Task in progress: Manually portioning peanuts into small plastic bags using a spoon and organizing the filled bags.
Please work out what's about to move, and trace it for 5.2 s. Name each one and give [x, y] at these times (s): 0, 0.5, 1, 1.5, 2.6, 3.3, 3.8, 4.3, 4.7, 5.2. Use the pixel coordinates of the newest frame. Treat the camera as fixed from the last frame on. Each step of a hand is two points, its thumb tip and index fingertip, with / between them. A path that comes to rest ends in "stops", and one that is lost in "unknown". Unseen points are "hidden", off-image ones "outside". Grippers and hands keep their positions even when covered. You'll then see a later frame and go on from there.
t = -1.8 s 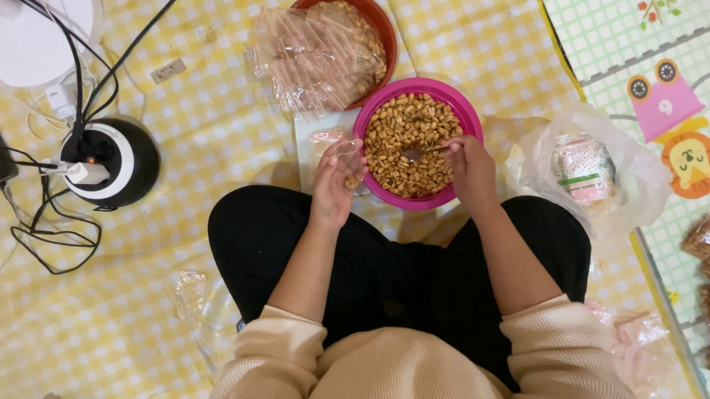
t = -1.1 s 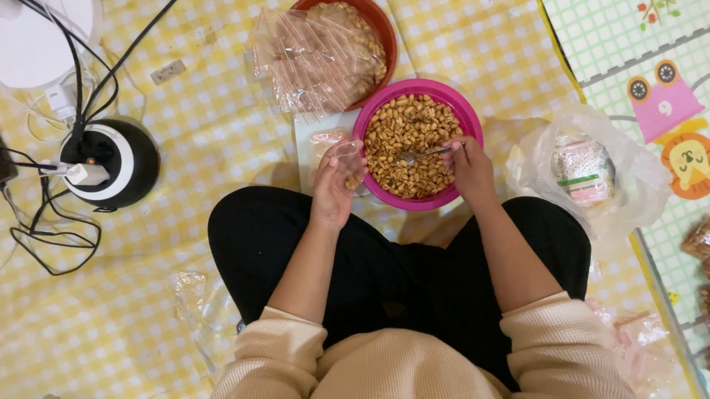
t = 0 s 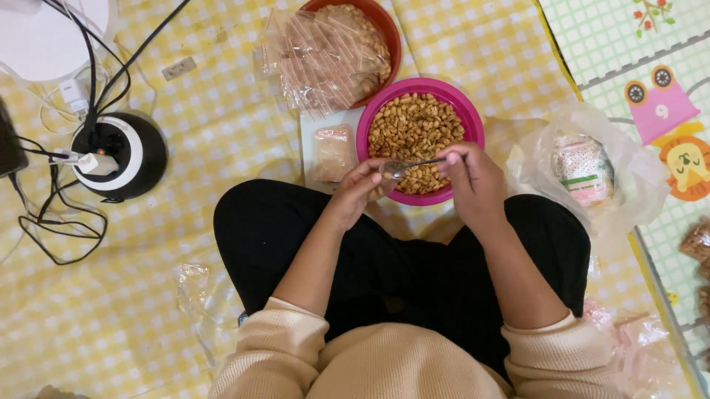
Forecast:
metal spoon: [417, 164] [446, 142] [419, 168] [414, 172] [423, 157] [424, 159] [442, 144] [422, 136] [410, 135] [414, 141]
small clear zip bag: [386, 177] [353, 162] [353, 161] [355, 162] stops
left hand: [381, 175]/[388, 161] [333, 152]/[350, 133] [339, 152]/[347, 138] [341, 154]/[348, 139] [344, 156]/[351, 140] stops
right hand: [451, 152]/[439, 154] [495, 137]/[481, 137] [445, 156]/[437, 159] [443, 158]/[434, 163] [448, 148]/[441, 152] [455, 151]/[445, 154] [476, 143]/[463, 143] [449, 137]/[440, 135] [432, 137]/[424, 134] [444, 142]/[433, 138]

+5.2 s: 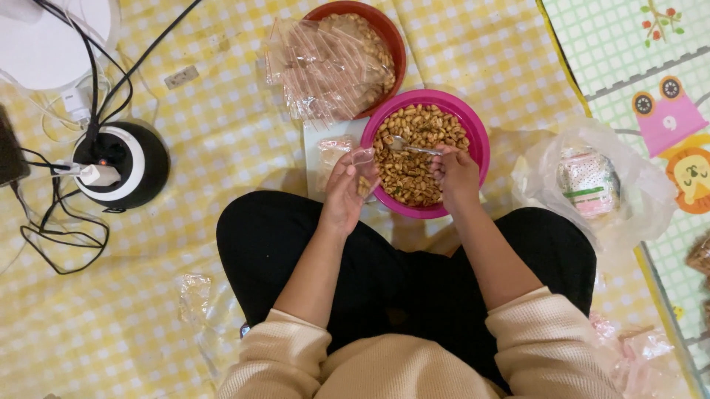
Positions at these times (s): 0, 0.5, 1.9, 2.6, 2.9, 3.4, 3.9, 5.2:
metal spoon: [418, 149] [443, 158] [465, 183] stops
small clear zip bag: [364, 173] [386, 185] [391, 186] [413, 194] [416, 205] [417, 206] [416, 206] [412, 207]
left hand: [351, 165]/[358, 149] [380, 179]/[389, 166] [385, 180]/[391, 174] [416, 215]/[413, 190] [413, 215]/[415, 207] [416, 215]/[422, 206] [406, 203]/[410, 202] [406, 206]/[407, 199]
right hand: [448, 150]/[438, 146] [494, 140]/[476, 142] [489, 175]/[501, 155] [425, 199]/[422, 194] [406, 214]/[412, 193] [420, 204]/[422, 194] [418, 203]/[420, 193] [415, 208]/[415, 202]

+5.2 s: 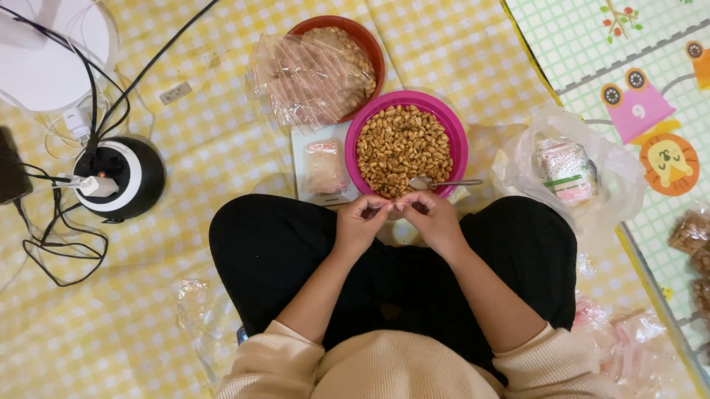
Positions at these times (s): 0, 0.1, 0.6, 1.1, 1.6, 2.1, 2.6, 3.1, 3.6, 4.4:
small clear zip bag: [395, 211] [394, 210] [393, 212] [398, 205] [397, 205] [404, 193] [397, 127] [360, 47] [341, 63] [350, 56]
left hand: [390, 210]/[390, 203] [394, 213]/[392, 205] [391, 213]/[390, 209] [384, 203]/[386, 200] [382, 199]/[384, 197] [393, 197]/[397, 193] [341, 133]/[344, 124] [336, 132]/[342, 124] [335, 130]/[340, 122] [322, 173]/[324, 153]
right hand: [398, 211]/[398, 206] [396, 213]/[395, 207] [394, 213]/[397, 208] [408, 202]/[408, 198] [409, 202]/[411, 197] [404, 215]/[404, 188] [410, 111]/[411, 112] [362, 47]/[365, 47] [358, 70]/[338, 51] [443, 225]/[431, 212]

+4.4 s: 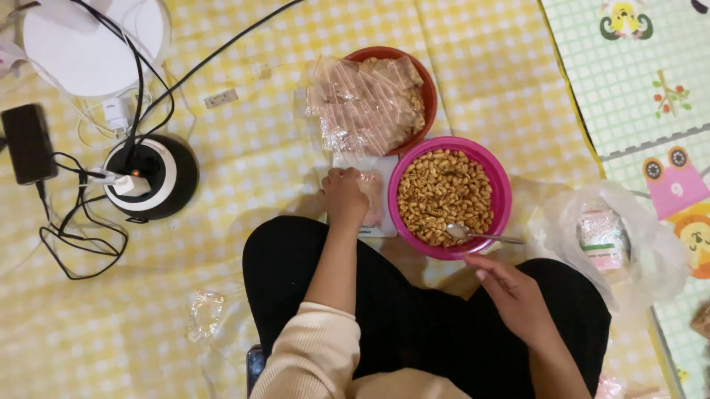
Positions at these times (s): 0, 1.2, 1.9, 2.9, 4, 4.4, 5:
small clear zip bag: hidden hidden [365, 195] [420, 241] [440, 241] [428, 238] [426, 247]
left hand: [353, 197]/[357, 176] [353, 203]/[356, 208] [351, 194]/[355, 192] [397, 227]/[390, 218] [429, 258]/[429, 249] [426, 252]/[420, 245] [424, 254]/[426, 257]
right hand: [480, 276]/[468, 260] [470, 281]/[461, 267] [472, 281]/[462, 269] [448, 244]/[445, 239] [424, 259]/[430, 259] [427, 259]/[431, 252] [430, 260]/[433, 257]

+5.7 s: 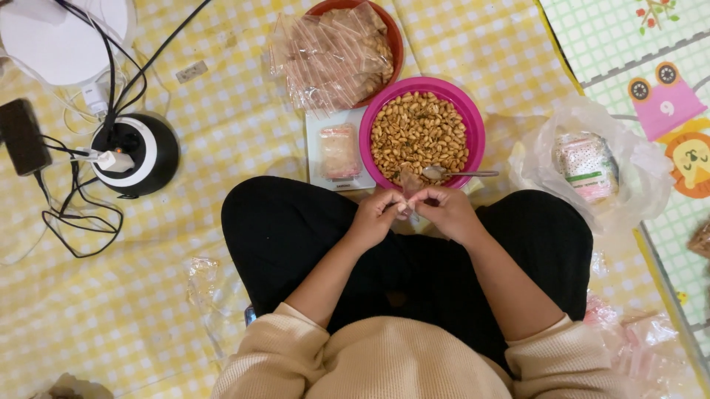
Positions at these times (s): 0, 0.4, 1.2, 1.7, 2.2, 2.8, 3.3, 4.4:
metal spoon: [459, 173] [459, 173] [459, 173] [459, 173] [459, 173] [459, 173] [459, 173] [444, 164]
small clear zip bag: [409, 190] [411, 184] [412, 202] [413, 189] [411, 200] [417, 205] [399, 194] [358, 172]
left hand: [403, 204]/[406, 207] [399, 206]/[392, 208] [418, 214]/[418, 182] [390, 187]/[387, 177] [418, 218]/[411, 175] [418, 209]/[419, 192] [408, 200]/[403, 178] [366, 171]/[358, 157]
right hand: [416, 208]/[412, 205] [416, 193]/[418, 194] [422, 210]/[416, 201] [438, 194]/[441, 181] [426, 212]/[427, 195] [417, 214]/[419, 200] [441, 187]/[440, 177] [468, 161]/[460, 164]

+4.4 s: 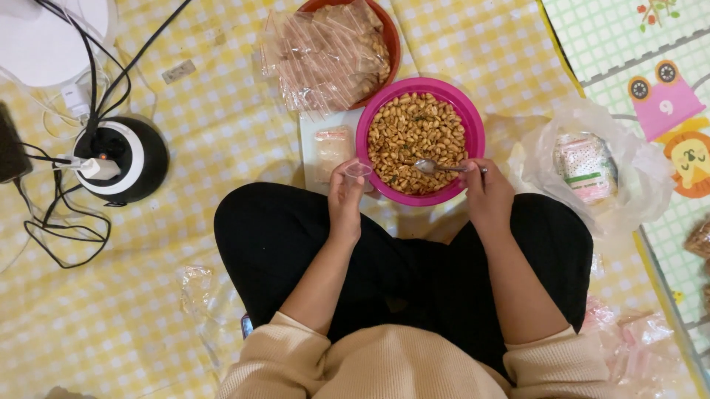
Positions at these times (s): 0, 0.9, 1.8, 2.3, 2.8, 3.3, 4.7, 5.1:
metal spoon: [447, 168] [435, 172] [417, 170] [415, 173] [436, 165] [434, 184] [419, 176] [416, 176]
small clear zip bag: [357, 176] [360, 176] [360, 175] [360, 176] [374, 178] [397, 189] [355, 170] [355, 169]
left hand: [365, 175]/[356, 160] [367, 175]/[358, 160] [368, 176]/[358, 159] [370, 175]/[360, 160] [387, 186]/[373, 161] [406, 200]/[397, 170] [359, 171]/[349, 154] [361, 172]/[351, 154]
right hand: [471, 164]/[463, 166] [464, 164]/[452, 166] [440, 164]/[429, 166] [440, 166]/[429, 167] [469, 157]/[457, 158] [463, 169]/[451, 173] [442, 170]/[433, 171] [447, 167]/[435, 169]

